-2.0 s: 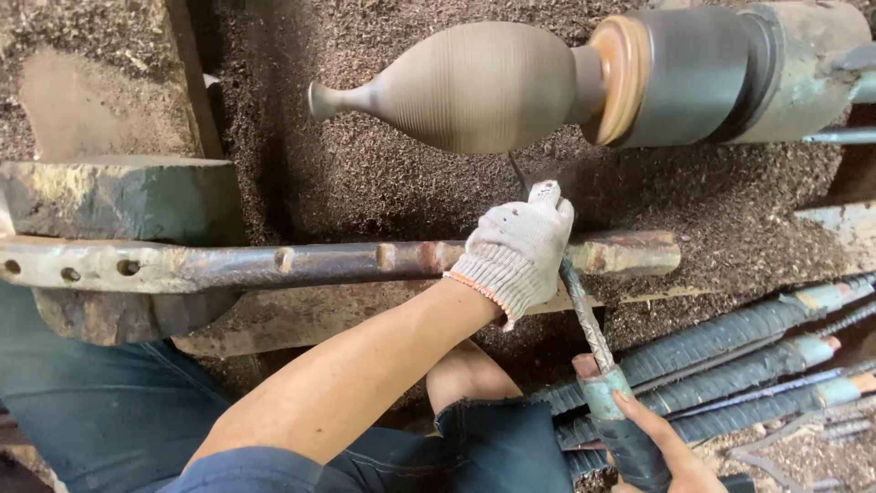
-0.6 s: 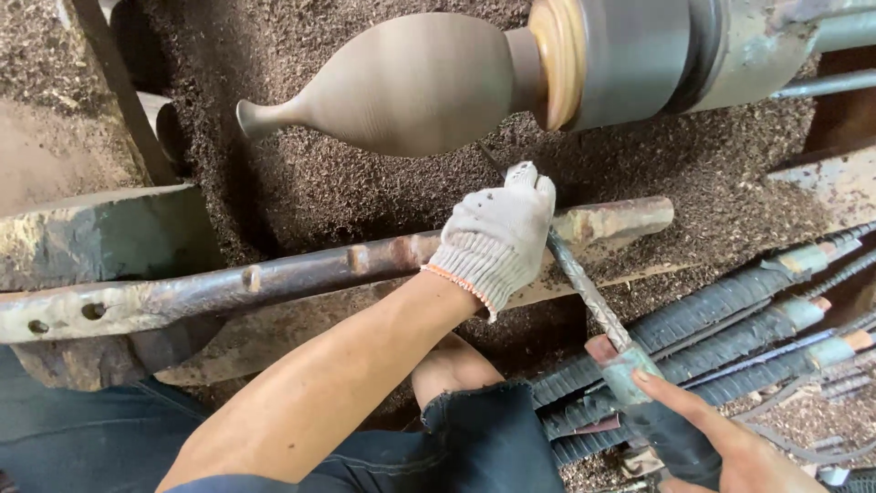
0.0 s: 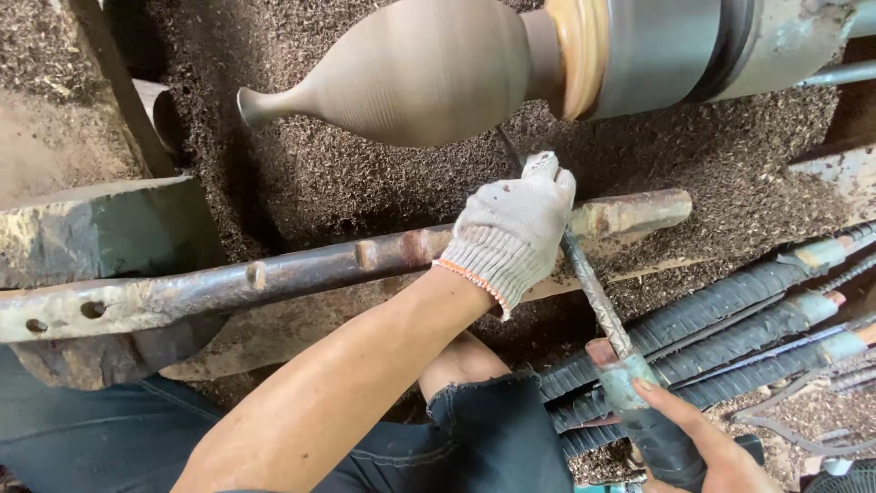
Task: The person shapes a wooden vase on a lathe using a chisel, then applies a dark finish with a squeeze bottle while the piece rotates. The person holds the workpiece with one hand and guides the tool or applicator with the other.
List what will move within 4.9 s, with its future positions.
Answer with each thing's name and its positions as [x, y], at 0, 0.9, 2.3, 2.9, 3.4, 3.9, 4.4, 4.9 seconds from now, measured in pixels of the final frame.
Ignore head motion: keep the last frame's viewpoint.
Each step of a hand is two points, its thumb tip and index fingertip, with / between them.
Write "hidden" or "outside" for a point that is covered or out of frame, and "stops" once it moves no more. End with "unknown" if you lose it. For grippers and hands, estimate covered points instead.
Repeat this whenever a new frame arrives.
long chisel with black wrapped handle: [617, 340] [600, 348] [628, 334] [616, 336] [605, 337] [601, 338] [599, 342] [593, 341]
left hand: [546, 227]/[553, 197] [560, 207]/[562, 190] [543, 241]/[546, 207] [561, 208]/[563, 185] [562, 206]/[568, 180] [572, 195]/[571, 174] [575, 194]/[572, 171] [563, 221]/[577, 199]
right hand: [665, 481]/[645, 401] [606, 485]/[614, 399] [680, 470]/[653, 381] [635, 468]/[628, 391] [613, 470]/[611, 397] [604, 471]/[606, 399] [600, 476]/[603, 402] [584, 475]/[588, 399]

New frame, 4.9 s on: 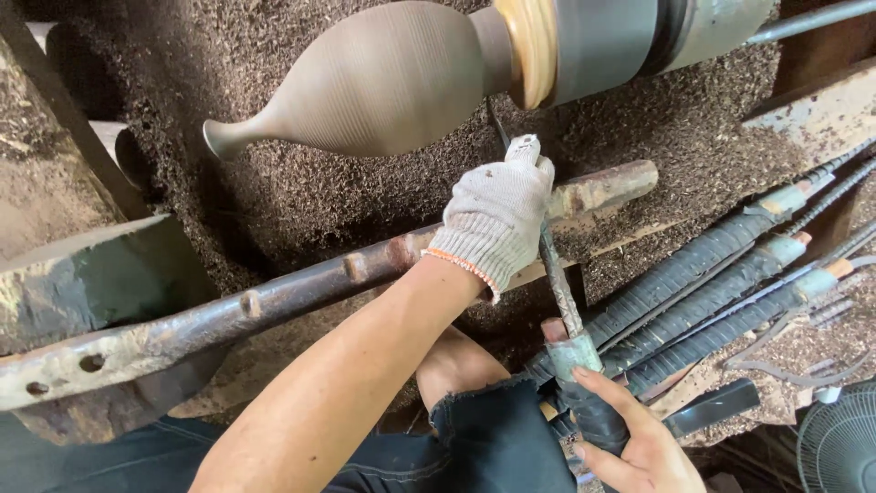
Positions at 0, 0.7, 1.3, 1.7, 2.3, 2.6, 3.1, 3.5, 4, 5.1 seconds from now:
long chisel with black wrapped handle: [571, 322] [564, 327] [584, 327] [574, 326] [565, 328] [574, 329] [579, 330] [568, 328] [604, 384] hidden
left hand: [523, 209]/[534, 186] [528, 227]/[553, 177] [532, 216]/[533, 191] [526, 229]/[530, 196] [525, 225]/[537, 191] [526, 224]/[537, 192] [529, 229]/[536, 197] [526, 228]/[537, 199] [494, 55]/outside [215, 44]/[174, 18]
right hand: [581, 451]/[577, 376] [558, 463]/[564, 385] [600, 458]/[581, 383] [581, 461]/[570, 387] [561, 462]/[561, 387] [577, 463]/[570, 386] [589, 464]/[580, 386] [568, 465]/[562, 384] outside/[634, 428] unknown

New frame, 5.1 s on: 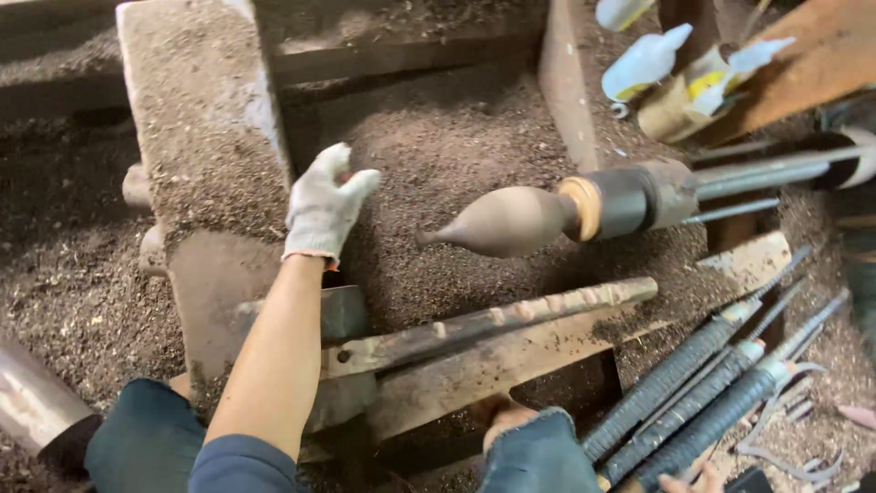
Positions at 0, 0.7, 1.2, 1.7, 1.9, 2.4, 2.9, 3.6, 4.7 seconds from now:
wooden vase: [506, 222] [506, 222] [506, 222] [506, 222] [506, 222] [492, 241] [498, 229] [483, 220] [477, 210]
notched tool rest bar with holes: [479, 325] [479, 325] [367, 341] [346, 389] [348, 403] stops
left hand: [375, 180]/[346, 164] [377, 247]/[370, 213] [416, 294]/[391, 261] [409, 402]/[380, 364] [452, 335]/[428, 277] [546, 254]/[530, 200] [507, 267]/[487, 196] [353, 234]/[331, 206] [395, 245]/[391, 224]

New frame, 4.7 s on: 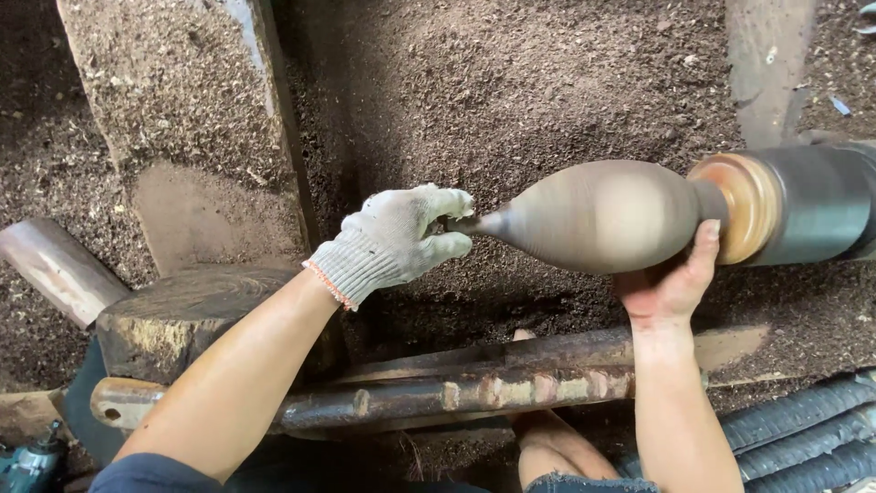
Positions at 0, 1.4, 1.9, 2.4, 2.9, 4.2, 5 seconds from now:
wooden vase: [597, 216] [596, 217] [592, 216] [585, 214] [598, 218] [596, 214] [569, 212]
left hand: [471, 250]/[470, 207] [460, 256]/[461, 212] [461, 257]/[463, 213] [457, 261]/[463, 210] [454, 266]/[456, 203] [412, 256]/[409, 241] [418, 269]/[418, 226]
right hand: [719, 225]/[667, 185] [715, 228]/[669, 183] [638, 290]/[721, 258] [531, 258]/[566, 190] [584, 178]/[594, 160] [612, 162]/[612, 147] outside

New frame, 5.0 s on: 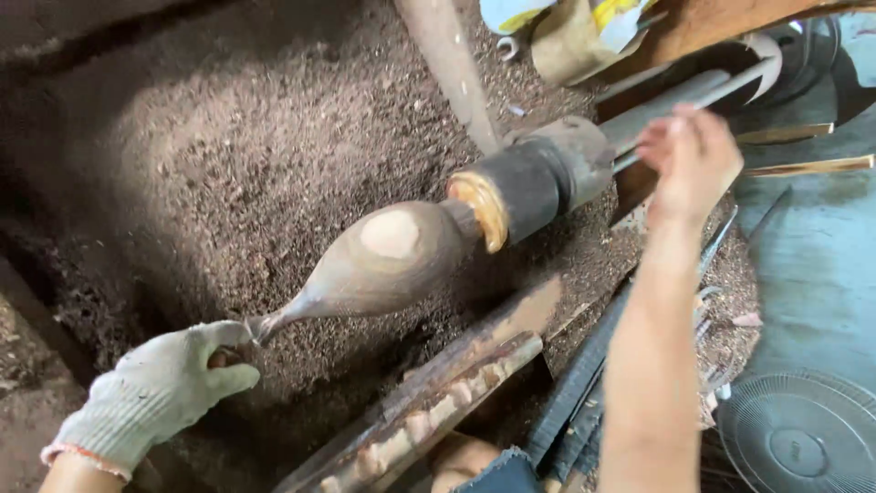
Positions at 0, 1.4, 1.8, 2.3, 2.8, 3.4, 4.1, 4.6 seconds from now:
wooden vase: [383, 257] [415, 238] [409, 242] [403, 247] stops
small squeeze bottle with thin nozzle: [621, 30] [224, 392] [242, 389] [247, 397] [227, 404] [237, 421] [271, 398] [280, 393]
left hand: [255, 382]/[245, 336] [228, 409]/[177, 349] [228, 387]/[178, 341] [234, 385]/[184, 338] [230, 380]/[165, 347] [264, 395]/[212, 344] [285, 379]/[239, 336] [284, 373]/[236, 331]
right hand: [669, 120]/[668, 106] [374, 255]/[393, 214] unknown

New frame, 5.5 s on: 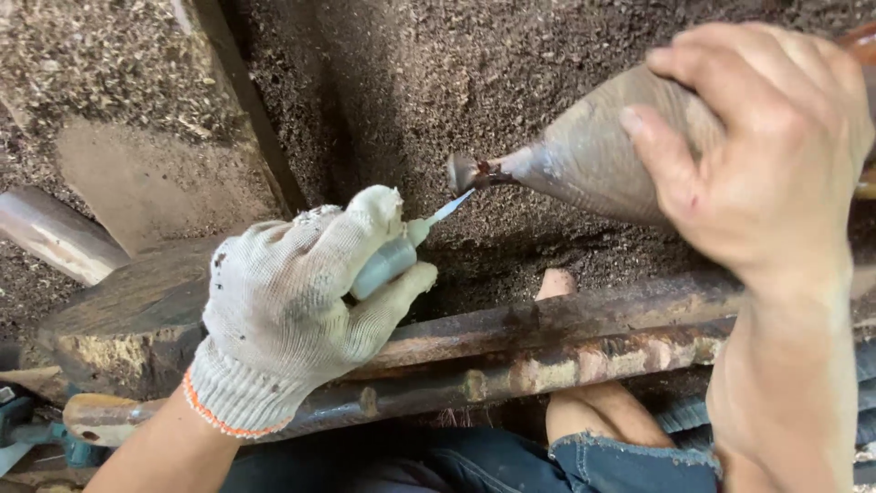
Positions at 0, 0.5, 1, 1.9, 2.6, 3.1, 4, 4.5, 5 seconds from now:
wooden vase: [643, 145] [658, 130] [645, 138] [702, 134] [702, 134] [702, 134] [715, 155] [712, 149] [712, 145]
small squeeze bottle with thin nozzle: [386, 263] [406, 250] [422, 238] [254, 167] [74, 36] [168, 83] [269, 123] [276, 135] [282, 143]
left hand: [427, 274]/[386, 194] [446, 261]/[409, 188] [460, 254]/[428, 175] [330, 197]/[255, 107] [168, 82]/outside [250, 121]/outside [332, 172]/[246, 16] [346, 181]/[235, 6] [347, 186]/[248, 24]
right hand: [653, 135]/[677, 96] [652, 158]/[693, 95] [697, 95]/[689, 64] [507, 233]/[506, 207] [375, 31]/outside [372, 189]/[366, 148] [586, 123]/[564, 109] [595, 165]/[572, 106] [569, 151]/[560, 102]

